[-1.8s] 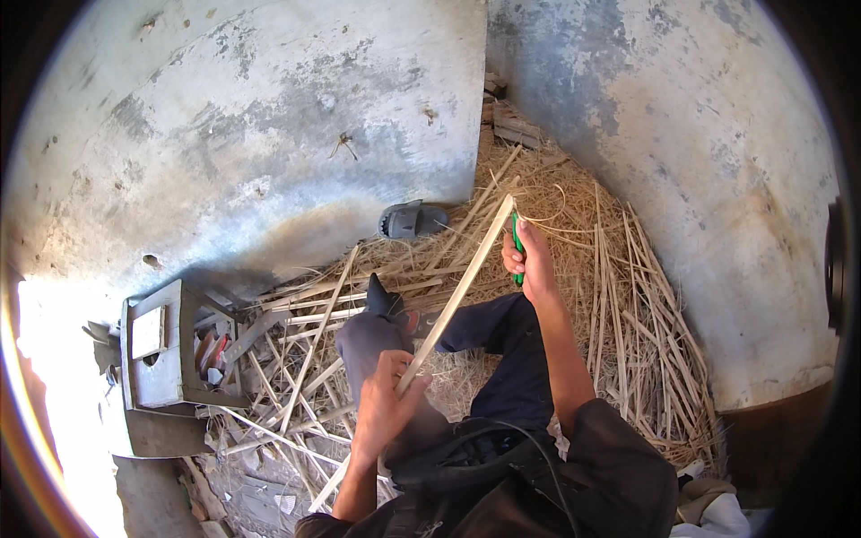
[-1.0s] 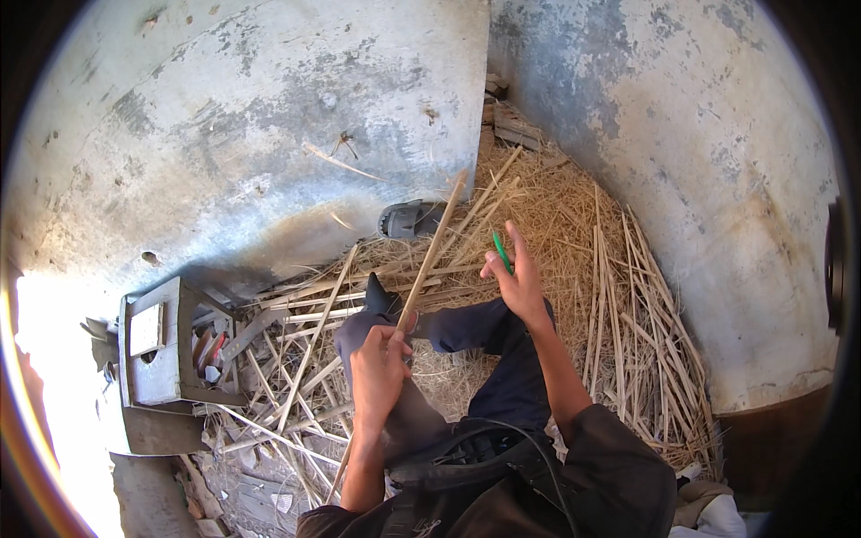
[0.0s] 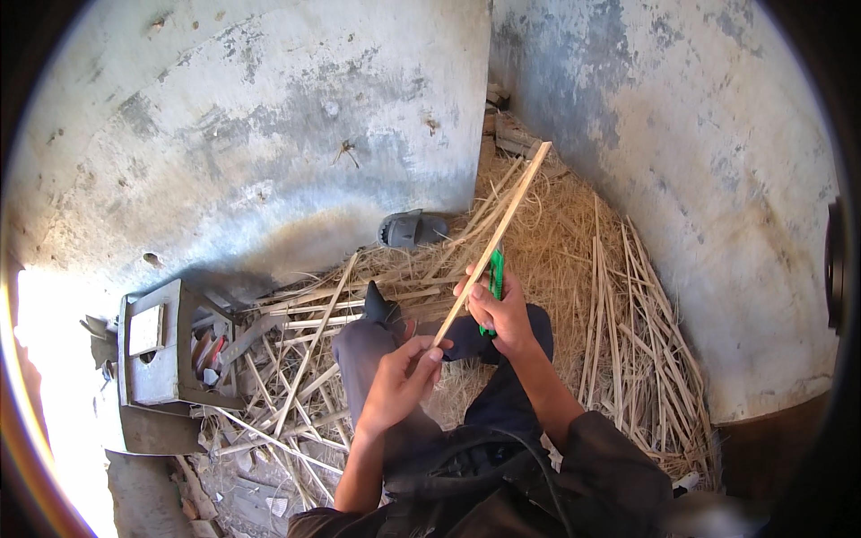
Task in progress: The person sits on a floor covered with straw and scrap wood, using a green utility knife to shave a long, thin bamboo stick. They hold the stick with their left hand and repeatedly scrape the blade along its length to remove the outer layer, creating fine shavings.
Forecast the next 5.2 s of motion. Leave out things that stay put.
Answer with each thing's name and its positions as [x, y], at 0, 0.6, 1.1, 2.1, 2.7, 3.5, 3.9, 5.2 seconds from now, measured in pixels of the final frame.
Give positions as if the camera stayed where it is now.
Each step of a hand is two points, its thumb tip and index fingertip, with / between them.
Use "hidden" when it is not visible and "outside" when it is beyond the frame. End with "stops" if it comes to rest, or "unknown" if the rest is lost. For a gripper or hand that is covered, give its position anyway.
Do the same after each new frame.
long thin bamboo stick: [478, 273] [469, 245] [473, 252] [454, 297] [454, 269] [465, 295] [463, 297] [431, 320]
green utility knife: [495, 282] [479, 311] [485, 300] [572, 217] [496, 290] [523, 247] [520, 245] [567, 212]
left hand: [437, 349]/[450, 348] [427, 338]/[447, 334] [430, 342]/[443, 334] [416, 374]/[425, 383] [416, 353]/[426, 362] [422, 382]/[430, 388] [422, 382]/[428, 390] [403, 386]/[415, 394]
right hand: [474, 284]/[463, 268] [465, 320]/[469, 295] [472, 310]/[477, 284] [572, 225]/[563, 218] [475, 301]/[482, 281] [508, 249]/[517, 234] [505, 246]/[513, 235] [566, 216]/[565, 212]

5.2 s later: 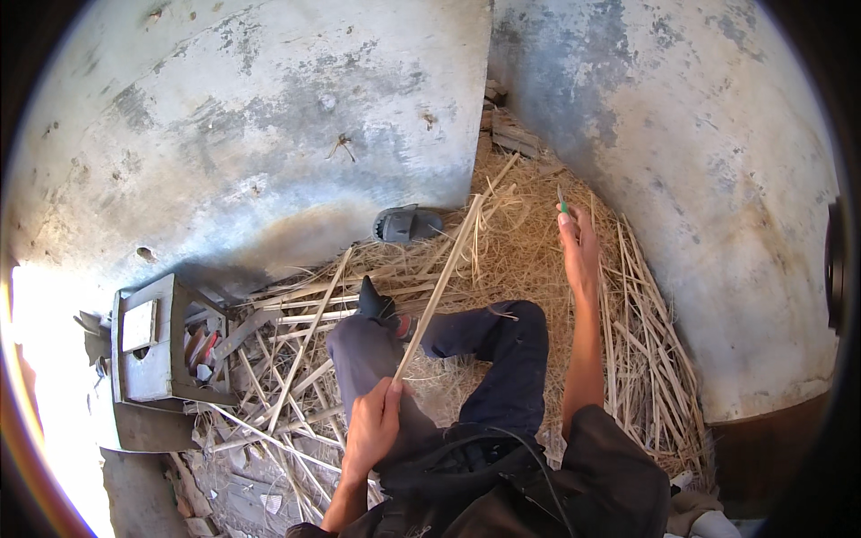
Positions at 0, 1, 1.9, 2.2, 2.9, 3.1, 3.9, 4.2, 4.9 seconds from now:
long thin bamboo stick: [426, 316] [456, 263] [450, 269] [450, 302] [455, 272] [459, 275] [468, 290] [463, 290] [451, 295]
green utility knife: [564, 208] [473, 303] [474, 299] [557, 216] [468, 316] [467, 311] [519, 267] [516, 261] [506, 260]
left hand: [398, 383]/[410, 390] [414, 350]/[417, 327] [408, 351]/[412, 334] [409, 382]/[409, 366] [413, 361]/[411, 339] [418, 362]/[411, 342] [424, 375]/[419, 354] [422, 377]/[415, 356] [412, 380]/[408, 361]
right hand: [563, 213]/[562, 208] [457, 313]/[463, 289] [461, 303]/[470, 280] [543, 213]/[541, 212] [448, 329]/[455, 304] [450, 324]/[456, 300] [496, 271]/[501, 252] [495, 266]/[499, 249] [490, 261]/[493, 246]

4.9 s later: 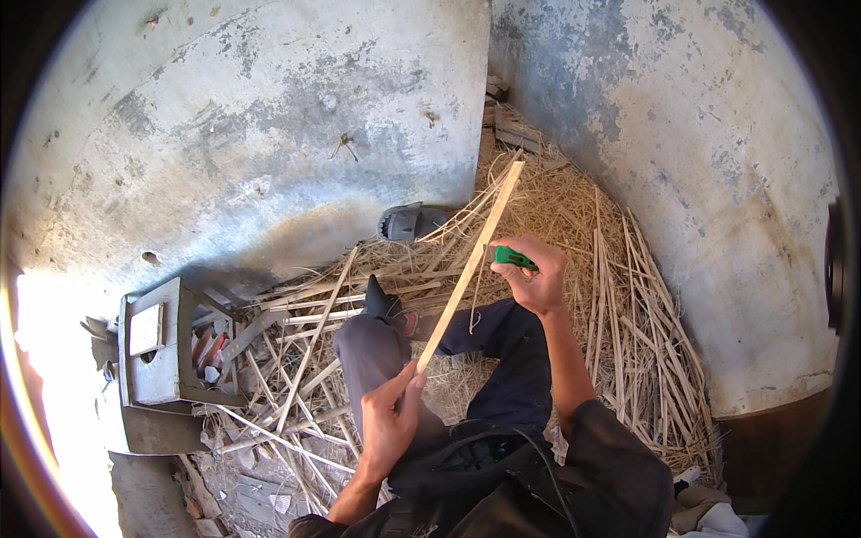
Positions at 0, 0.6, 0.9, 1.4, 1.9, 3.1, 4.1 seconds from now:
long thin bamboo stick: [457, 293] [427, 298] [434, 287] [464, 287] [471, 287] [492, 203] [477, 209]
green utility knife: [511, 257] [564, 211] [511, 245] [513, 257] [569, 230] [476, 305] [486, 287]
left hand: [419, 378]/[415, 360] [392, 381]/[414, 380] [395, 361]/[422, 376] [422, 365]/[432, 362] [385, 390]/[379, 376] [406, 349]/[413, 355] [408, 354]/[415, 367]
right hand: [495, 258]/[499, 243] [559, 215]/[548, 210] [501, 251]/[491, 243] [477, 257]/[470, 252] [543, 214]/[533, 212] [459, 316]/[459, 282] [469, 294]/[474, 266]

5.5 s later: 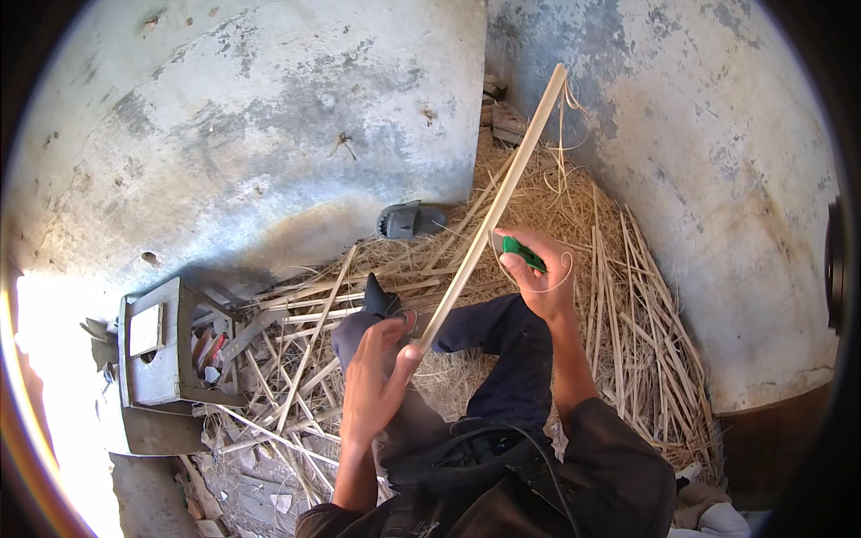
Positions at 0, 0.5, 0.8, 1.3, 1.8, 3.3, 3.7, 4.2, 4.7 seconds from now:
long thin bamboo stick: [490, 225] [490, 211] [488, 228] [465, 267] [458, 276] [473, 213] [484, 196] [480, 187] [480, 197]
green utility knife: [519, 250] [510, 265] [516, 257] [519, 226] [521, 234] [483, 282] [458, 314] stops
left hand: [411, 346]/[401, 327] [442, 319]/[445, 334] [436, 334]/[438, 350] [424, 365]/[424, 379] [415, 368]/[422, 382] [400, 342]/[411, 339] [410, 339]/[419, 331] [417, 342]/[418, 324] [416, 343]/[415, 325]
right hand: [500, 252]/[502, 232] [488, 271]/[495, 246] [499, 254]/[506, 236] [506, 219]/[511, 211] [522, 213]/[495, 215] [473, 286]/[469, 270] [441, 327]/[445, 299] [446, 323]/[448, 290] [448, 321]/[453, 290]

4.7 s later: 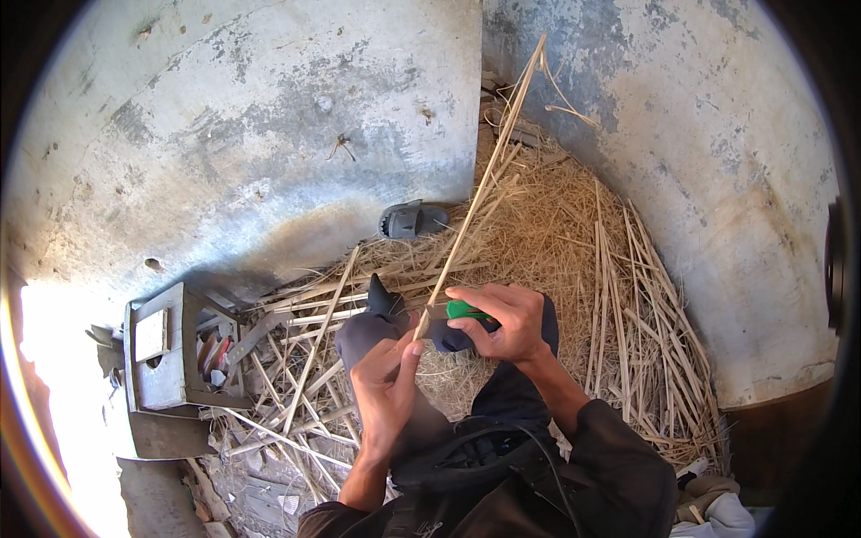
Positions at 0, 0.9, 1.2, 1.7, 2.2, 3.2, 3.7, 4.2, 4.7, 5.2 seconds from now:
long thin bamboo stick: [479, 196] [482, 204] [483, 199] [479, 204] [539, 274] [494, 200] [490, 207] [494, 246] [498, 215] [500, 229]
green utility knife: [464, 311] [469, 316] [467, 317] [469, 314] [557, 210] [467, 327] [473, 320] [551, 225] [489, 309] [509, 280]
left hand: [418, 344]/[416, 326] [422, 355]/[422, 340] [424, 356]/[421, 335] [424, 355]/[419, 336] [442, 394]/[439, 379] [432, 364]/[423, 340] [430, 362]/[423, 339] [427, 387]/[421, 370] [428, 373]/[423, 358] [433, 384]/[427, 369]
right hand: [449, 322]/[454, 290] [451, 328]/[455, 301] [446, 331]/[454, 302] [452, 325]/[460, 297] [550, 218]/[544, 215] [448, 344]/[456, 313] [454, 331]/[461, 306] [532, 226]/[534, 220] [470, 320]/[474, 298] [484, 290]/[488, 268]

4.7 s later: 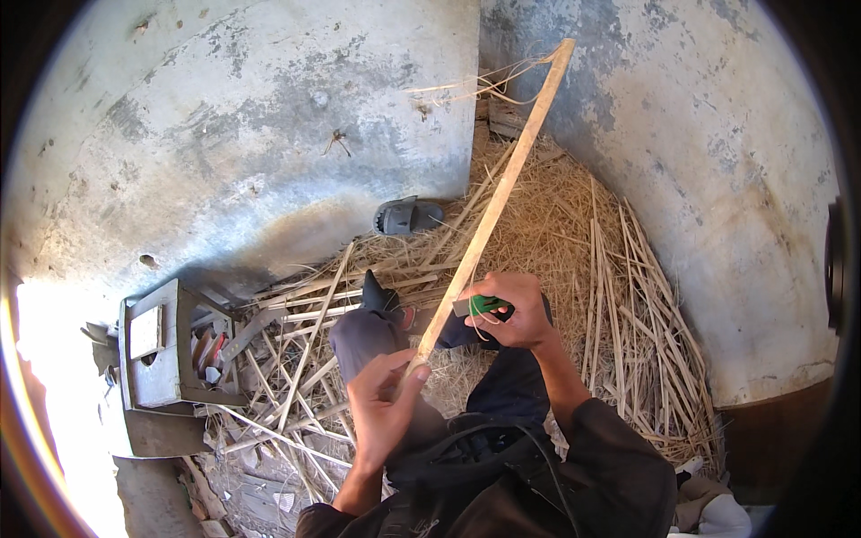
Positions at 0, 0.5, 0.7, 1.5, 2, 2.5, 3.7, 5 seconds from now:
long thin bamboo stick: [494, 211] [495, 225] [491, 225] [454, 225] [474, 226] [488, 225] [505, 204] [502, 256]
green utility knife: [484, 305] [504, 276] [502, 274] [522, 253] [506, 256] [515, 257] [478, 305] [565, 217]
left hand: [423, 369]/[417, 354] [427, 381]/[422, 366] [425, 383]/[422, 367] [396, 379]/[413, 376] [410, 373]/[429, 373] [393, 342]/[411, 317] [440, 338]/[433, 317] [433, 380]/[432, 367]
right hand: [465, 316]/[469, 294] [479, 286]/[483, 264] [479, 282]/[482, 262] [508, 257]/[505, 242] [469, 262]/[462, 252] [472, 267]/[469, 262] [458, 320]/[466, 289] [549, 218]/[548, 210]

